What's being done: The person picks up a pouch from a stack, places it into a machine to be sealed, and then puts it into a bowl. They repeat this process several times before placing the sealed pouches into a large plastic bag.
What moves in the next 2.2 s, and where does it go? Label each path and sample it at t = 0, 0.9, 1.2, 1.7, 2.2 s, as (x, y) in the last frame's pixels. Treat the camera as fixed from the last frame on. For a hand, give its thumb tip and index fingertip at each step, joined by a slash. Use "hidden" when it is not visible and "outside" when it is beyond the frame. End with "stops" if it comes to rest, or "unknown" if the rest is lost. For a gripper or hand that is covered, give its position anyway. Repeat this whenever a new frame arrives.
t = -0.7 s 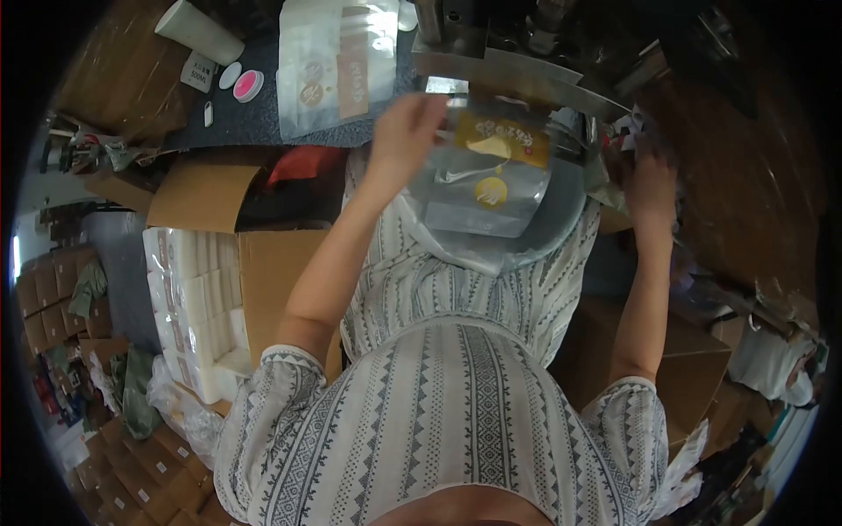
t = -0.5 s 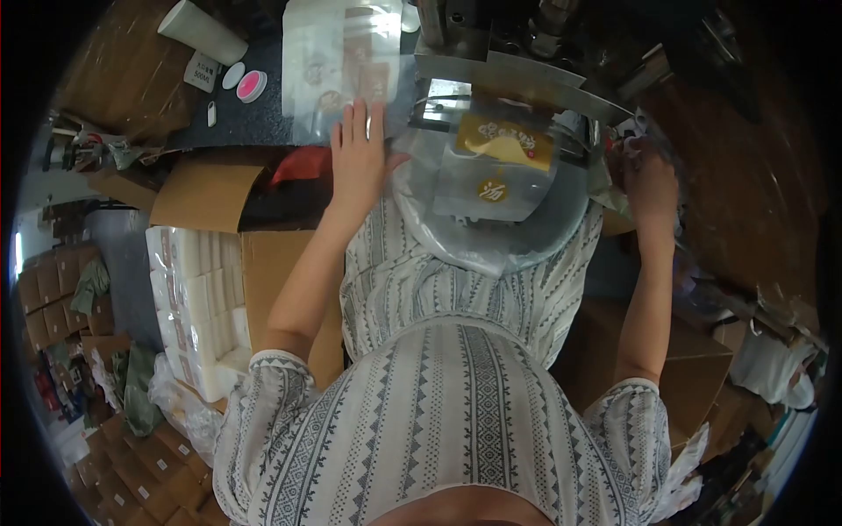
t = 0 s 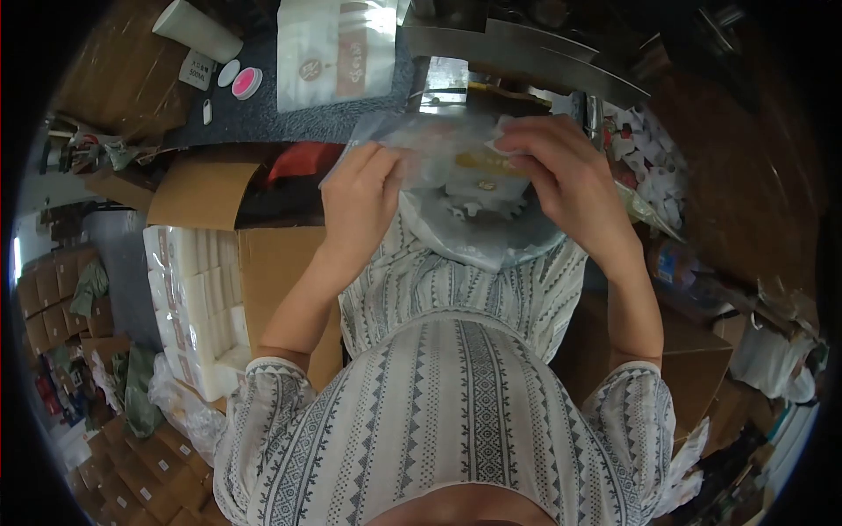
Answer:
clear pouch with yellow label: (424, 149) (494, 159) (494, 159) hidden hidden
clear pouch with yellow label: (335, 55) (342, 71) (399, 147) (492, 161) (494, 166)
left hand: (396, 162)/(397, 153) (388, 122)/(367, 90) (367, 163)/(368, 156) (494, 119)/(496, 126) (367, 50)/(346, 19)
right hand: (522, 158)/(511, 139) (625, 153)/(618, 137) (506, 149)/(501, 123) (587, 165)/(586, 136) (663, 197)/(671, 191)

